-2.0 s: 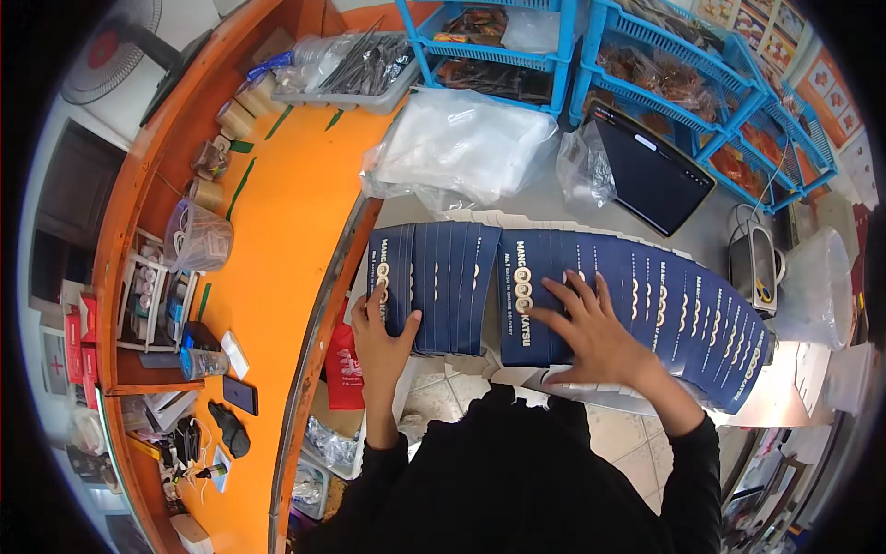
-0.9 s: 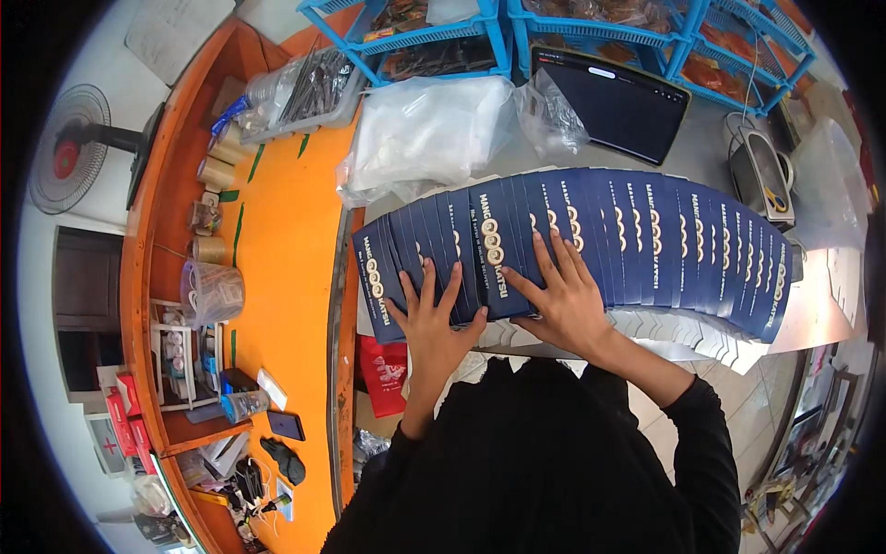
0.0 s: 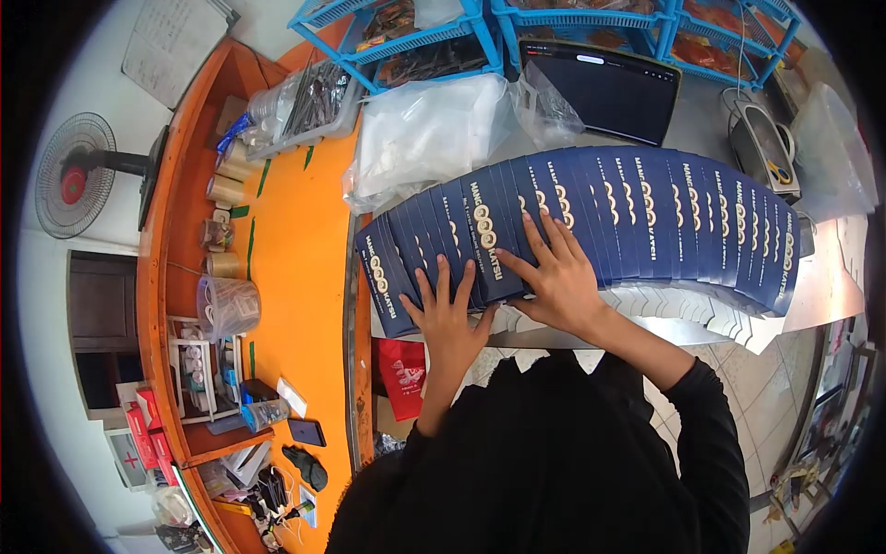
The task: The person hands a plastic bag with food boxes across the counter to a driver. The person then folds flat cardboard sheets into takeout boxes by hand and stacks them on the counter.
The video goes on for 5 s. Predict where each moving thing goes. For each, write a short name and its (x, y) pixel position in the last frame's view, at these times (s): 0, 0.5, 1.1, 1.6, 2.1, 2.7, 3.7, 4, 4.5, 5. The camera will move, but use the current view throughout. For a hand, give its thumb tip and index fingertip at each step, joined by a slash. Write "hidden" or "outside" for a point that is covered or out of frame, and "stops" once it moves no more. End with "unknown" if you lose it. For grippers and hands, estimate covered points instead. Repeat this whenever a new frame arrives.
left hand: (489, 308)/(469, 264) (485, 308)/(468, 264) (482, 306)/(467, 263) (485, 305)/(466, 260) (496, 318)/(495, 304) (489, 317)/(493, 304) (493, 304)/(491, 302) (490, 312)/(490, 305) stops
right hand: (517, 297)/(501, 252) (514, 296)/(499, 254) (511, 295)/(495, 255) (524, 337)/(513, 328) (520, 305)/(507, 301) (521, 306)/(508, 304) (540, 324)/(532, 310) (537, 314)/(524, 302) (534, 309)/(528, 303) (538, 312)/(542, 312)

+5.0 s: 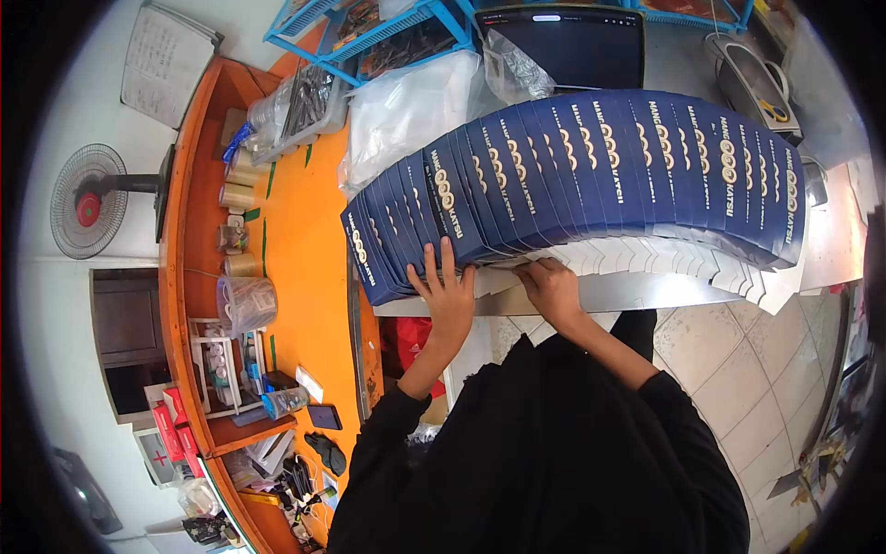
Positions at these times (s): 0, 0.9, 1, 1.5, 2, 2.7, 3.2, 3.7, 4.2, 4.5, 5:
short stack of navy takeout boxes: (392, 226) (390, 228) (391, 231) (391, 238) (390, 238) (396, 229) (396, 232) (397, 231) (385, 237) (377, 242) (376, 246)
long stack of navy takeout boxes: (615, 162) (611, 164) (609, 165) (604, 163) (594, 168) (610, 152) (601, 152) (597, 149) (538, 159) (559, 154) (555, 157)
left hand: (470, 270)/(465, 272) (469, 270)/(464, 269) (469, 270)/(464, 270) (465, 275)/(461, 276) (470, 276)/(462, 276) (480, 266)/(467, 276) (483, 273)/(472, 282) (479, 274)/(473, 280) (463, 275)/(444, 274) (452, 278)/(430, 258) (446, 275)/(421, 246)
right hand: (520, 274)/(524, 273) (520, 272)/(521, 270) (520, 275)/(521, 272) (524, 293)/(520, 287) (521, 277)/(503, 273) (814, 185)/(787, 177) (784, 209)/(770, 186) (781, 214)/(771, 191) (580, 248)/(546, 215) (525, 262)/(478, 265) (518, 254)/(471, 258)

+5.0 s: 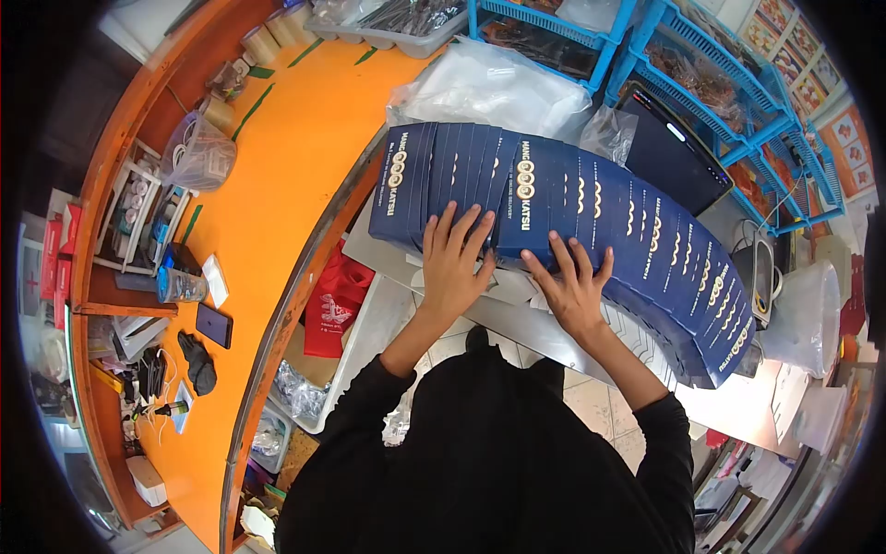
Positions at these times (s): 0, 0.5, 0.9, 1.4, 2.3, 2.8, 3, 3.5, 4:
short stack of navy takeout boxes: (439, 186) (439, 187) (453, 184) (452, 184) (458, 185) (464, 183) stops
long stack of navy takeout boxes: (637, 226) (642, 228) (654, 244) stops
right hand: (550, 273)/(521, 254) (553, 271)/(525, 249) (552, 272)/(527, 250) (551, 271)/(528, 249) (548, 272)/(530, 251) (546, 273)/(530, 250) (538, 272)/(528, 249) stops

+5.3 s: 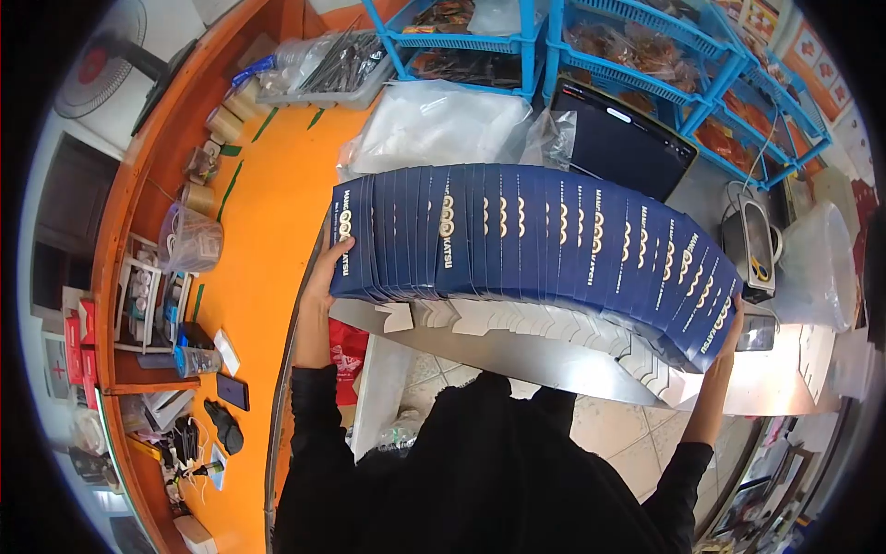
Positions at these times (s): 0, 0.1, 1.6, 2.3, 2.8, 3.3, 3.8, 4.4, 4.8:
short stack of navy takeout boxes: (388, 231) (389, 232) (404, 241) (403, 237) (413, 244) (399, 243) (401, 234) stops
long stack of navy takeout boxes: (595, 241) (596, 239) (533, 222) (569, 231) (595, 248) (601, 264) (633, 261) (642, 264) (640, 266)
left hand: (349, 239)/(350, 224) (352, 239)/(350, 222) (337, 272)/(338, 244) (340, 225)/(334, 198) (362, 226)/(355, 193) (387, 250)/(366, 214) (695, 243)/(686, 214) (687, 237)/(683, 223) (689, 251)/(685, 237)
right hand: (736, 292)/(713, 277) (734, 289)/(710, 276) (482, 293)/(449, 209) (483, 199)/(489, 150) (498, 202)/(513, 172) (729, 288)/(741, 274) (739, 289)/(760, 278) (702, 257)/(691, 238) (697, 263)/(691, 251)

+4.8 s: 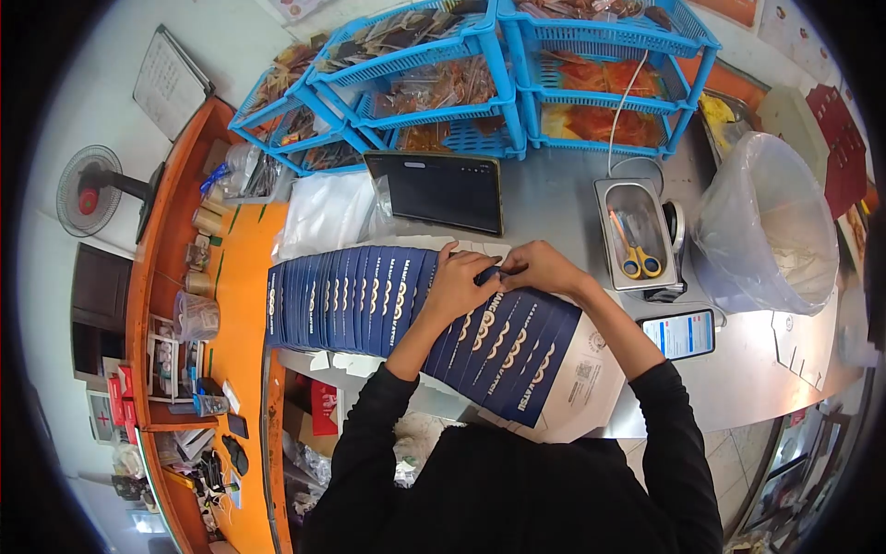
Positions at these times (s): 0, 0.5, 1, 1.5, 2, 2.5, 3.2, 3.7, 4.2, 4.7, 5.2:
long stack of navy takeout boxes: (422, 307) (414, 309) (410, 311) (413, 314) (415, 313) (413, 310) (411, 316) (420, 319) (319, 406) stops
flat cardboard box sheet: (804, 343) (804, 343) (804, 343) (804, 343) (804, 343) (804, 343) (804, 343) (804, 343) (811, 326) (812, 327) (836, 416)
left hand: (496, 278)/(496, 262) (491, 277)/(491, 275) (490, 291)/(488, 286) (490, 297)/(491, 280) (496, 413)/(500, 359) (495, 408)/(499, 360) (546, 290)/(543, 283) (545, 286)/(540, 283) (518, 306)/(524, 299) (526, 336)/(531, 329) (651, 489)/(666, 446)
right hand: (504, 289)/(505, 275) (562, 276)/(537, 294) (561, 266)/(535, 293) (506, 419)/(508, 391) (513, 413)/(508, 404) (511, 409)/(506, 402) (562, 292)/(568, 287) (582, 313)/(587, 300) (775, 346)/(789, 334) (794, 339)/(796, 333) (810, 419)/(819, 410)

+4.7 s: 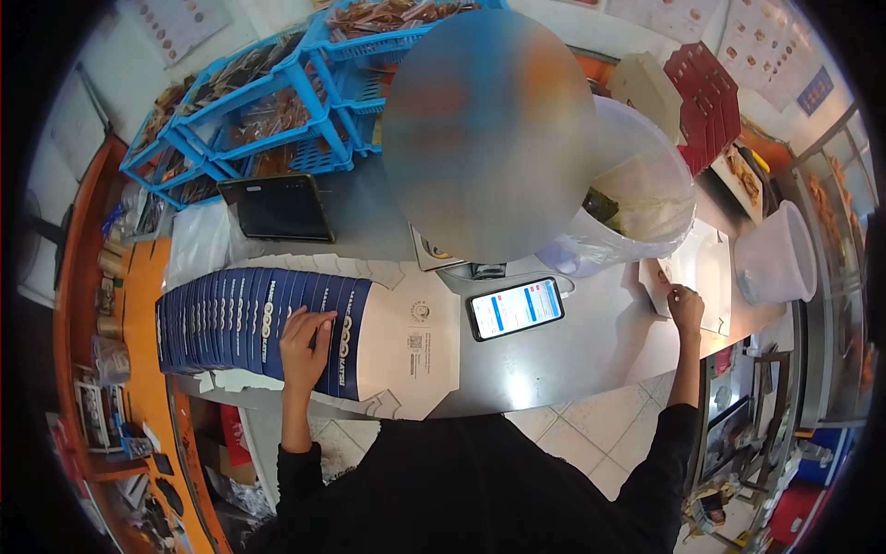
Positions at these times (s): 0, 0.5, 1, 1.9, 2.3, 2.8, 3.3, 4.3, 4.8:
flat cardboard box sheet: (692, 277) (723, 386) outside (243, 539) outside outside outside outside (197, 553)
left hand: (326, 322)/(331, 316) (452, 456)/(440, 407) outside/(300, 549) (263, 549)/(263, 551) outside/(257, 530) outside outside (228, 539)/(220, 533) (231, 499)/(221, 494)
right hand: (671, 293)/(674, 286) (687, 367)/(697, 355) (379, 503)/(379, 467) (221, 468)/(219, 477) (256, 536)/(255, 541) (235, 545)/(232, 550) outside (228, 543)/(214, 541) (197, 535)/(190, 540)

